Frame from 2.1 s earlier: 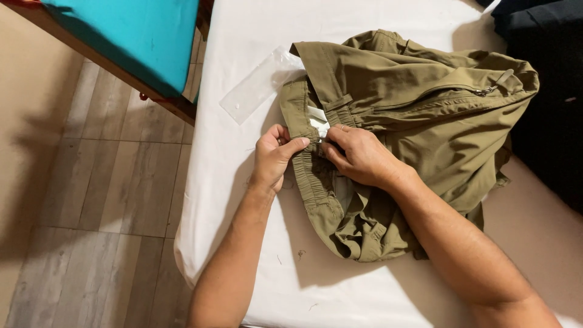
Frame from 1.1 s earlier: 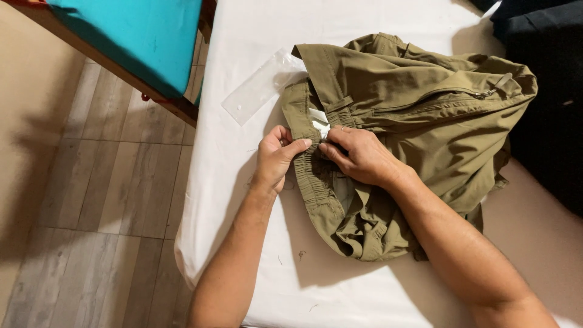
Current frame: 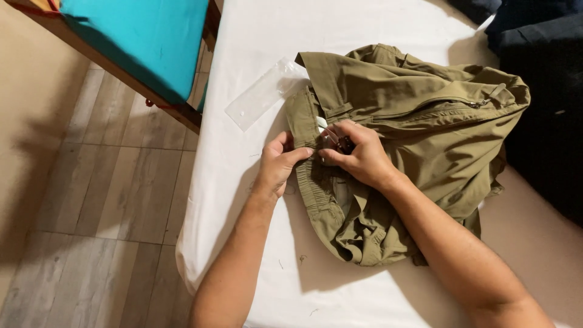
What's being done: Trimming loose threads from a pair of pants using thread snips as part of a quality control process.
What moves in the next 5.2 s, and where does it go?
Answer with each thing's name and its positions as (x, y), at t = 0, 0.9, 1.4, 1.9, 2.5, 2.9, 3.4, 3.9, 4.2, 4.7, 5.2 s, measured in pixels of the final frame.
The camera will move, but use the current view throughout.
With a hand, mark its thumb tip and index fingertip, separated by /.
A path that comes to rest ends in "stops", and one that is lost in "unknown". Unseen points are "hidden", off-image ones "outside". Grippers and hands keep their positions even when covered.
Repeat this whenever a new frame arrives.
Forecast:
small metal thread snips: (339, 141) (341, 141) (364, 118) (332, 141) stops
left hand: (316, 152)/(308, 137) (323, 150)/(316, 148) (321, 148)/(311, 152) (323, 151)/(317, 147) (323, 150)/(317, 149) (325, 150)/(318, 149) (329, 148)/(318, 155) (320, 144)/(317, 154) (322, 143)/(318, 145) stops
right hand: (318, 151)/(325, 134) (330, 149)/(327, 150) (350, 119)/(344, 121) (330, 148)/(336, 147) (331, 149)/(336, 148) (331, 149)/(337, 148) (329, 149)/(338, 149) (334, 138)/(338, 146) (329, 148)/(337, 149) stops

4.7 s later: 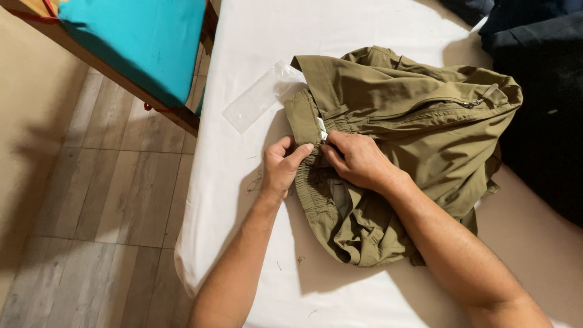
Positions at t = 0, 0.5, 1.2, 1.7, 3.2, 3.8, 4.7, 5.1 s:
olive green cargo pants: (403, 148) (402, 148) (402, 149) (401, 148) (380, 150) (388, 139) stops
small metal thread snips: (326, 141) (327, 139) (331, 141) (359, 130) (371, 145) (412, 107) (446, 89) (444, 89)
left hand: (318, 143)/(313, 142) (318, 144)/(314, 146) (323, 150)/(315, 153) (318, 142)/(311, 148) (273, 123)/(272, 124) (359, 195)/(348, 168) (369, 223)/(366, 247) (368, 221)/(371, 236)
right hand: (324, 149)/(333, 150) (326, 146)/(335, 147) (326, 149)/(334, 140) (342, 128)/(344, 128) (360, 159)/(368, 147) (400, 92)/(395, 98) (418, 81)/(407, 80) (414, 83)/(406, 82)

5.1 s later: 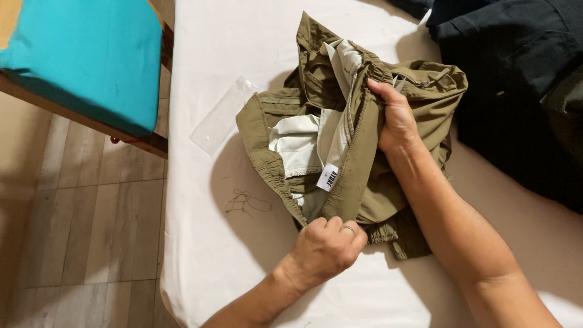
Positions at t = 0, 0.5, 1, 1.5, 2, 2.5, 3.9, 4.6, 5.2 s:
olive green cargo pants: (355, 144) (356, 146) (355, 146) (355, 148) (351, 155) (347, 159) (347, 151) (348, 162) (350, 173)
small metal thread snips: (398, 86) (399, 81) (389, 89) (378, 97) (359, 100) (339, 133) (332, 162) (347, 176) (380, 264)
left hand: (345, 226)/(350, 241) (338, 202)/(318, 179) (341, 209)/(333, 173) (340, 209)/(333, 202) (296, 190)/(296, 181) (284, 182)/(289, 164) (305, 167)/(317, 157) (321, 183)/(321, 195) (342, 274)/(356, 260)
right hand: (369, 84)/(362, 84) (375, 78)/(367, 81) (374, 81)/(367, 82) (343, 99)/(352, 95) (338, 100)/(328, 81) (314, 154)/(318, 136) (306, 165)/(312, 174) (329, 181)/(331, 192) (366, 279)/(386, 288)

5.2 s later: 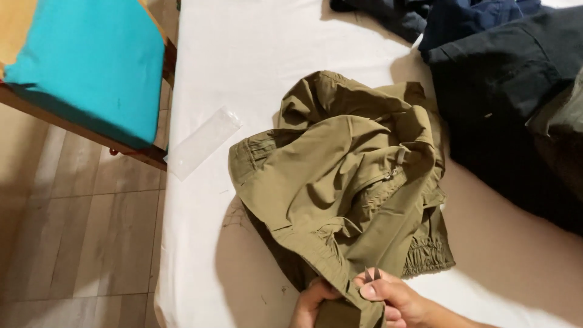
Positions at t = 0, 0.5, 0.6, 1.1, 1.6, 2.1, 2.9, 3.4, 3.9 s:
olive green cargo pants: (344, 187) (340, 191) (339, 194) (341, 184) (347, 182) (355, 184) (356, 177) (358, 175) (362, 171)
small metal thread snips: (373, 277) (368, 272) (368, 262) (369, 209) (392, 145) (368, 308) (393, 135) (376, 175) (383, 176)
left hand: (336, 288)/(349, 273) (331, 288)/(340, 286) (332, 281)/(335, 290) (372, 260)/(360, 266) (376, 267)/(370, 252) (375, 221)/(372, 216) (367, 210)/(343, 179) (327, 186)/(330, 176) (360, 196)/(338, 182)
right hand: (359, 292)/(378, 301) (351, 287)/(366, 292) (348, 282)/(362, 291) (347, 224)/(351, 192) (372, 143)/(372, 141) (354, 325)/(361, 302) (391, 146)/(385, 133) (351, 183)/(355, 175) (362, 172)/(352, 168)

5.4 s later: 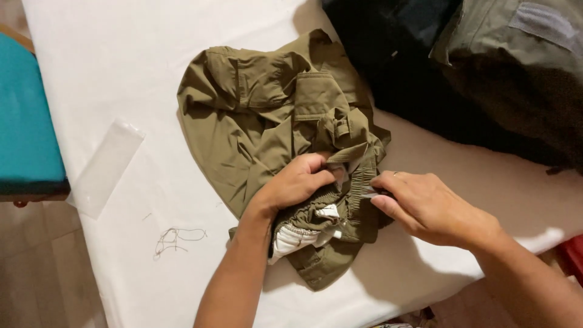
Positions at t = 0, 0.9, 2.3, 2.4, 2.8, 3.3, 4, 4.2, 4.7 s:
small metal thread snips: (375, 193) (350, 193) (343, 192) stops
left hand: (341, 179)/(340, 183) (341, 173)/(343, 184) (337, 173)/(332, 186) stops
right hand: (376, 196)/(376, 191) (352, 196)/(364, 198) (341, 193)/(368, 204) (341, 192)/(368, 204) (343, 193)/(363, 204) (341, 192)/(365, 203) (340, 193)/(358, 202) stops

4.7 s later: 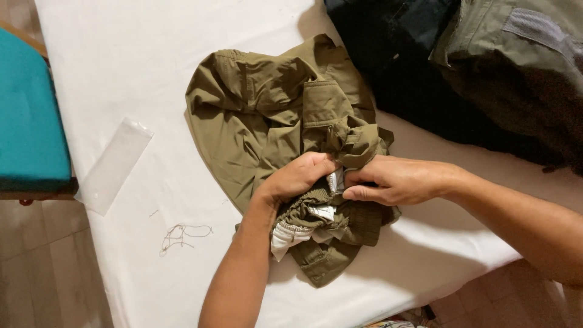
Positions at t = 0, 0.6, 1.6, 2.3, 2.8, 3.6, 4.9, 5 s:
olive green cargo pants: (295, 147) (295, 149) (296, 146) (296, 147) (296, 147) (297, 147) (294, 159) (291, 162)
small metal thread snips: (346, 189) (345, 187) (350, 187) (349, 186) (348, 185) (370, 185) (356, 150) (347, 162)
left hand: (343, 167)/(333, 184) (344, 164)/(342, 180) (345, 164)/(333, 183) (343, 164)/(327, 179) (343, 165)/(329, 182) (338, 158)/(332, 174) (335, 167)/(329, 191) (305, 157)/(304, 181)
right hand: (345, 188)/(361, 199) (345, 190)/(360, 199) (353, 189)/(367, 198) (350, 183)/(366, 195) (348, 182)/(361, 196) (354, 212)/(359, 186) (331, 142)/(341, 179) (319, 154)/(337, 186)

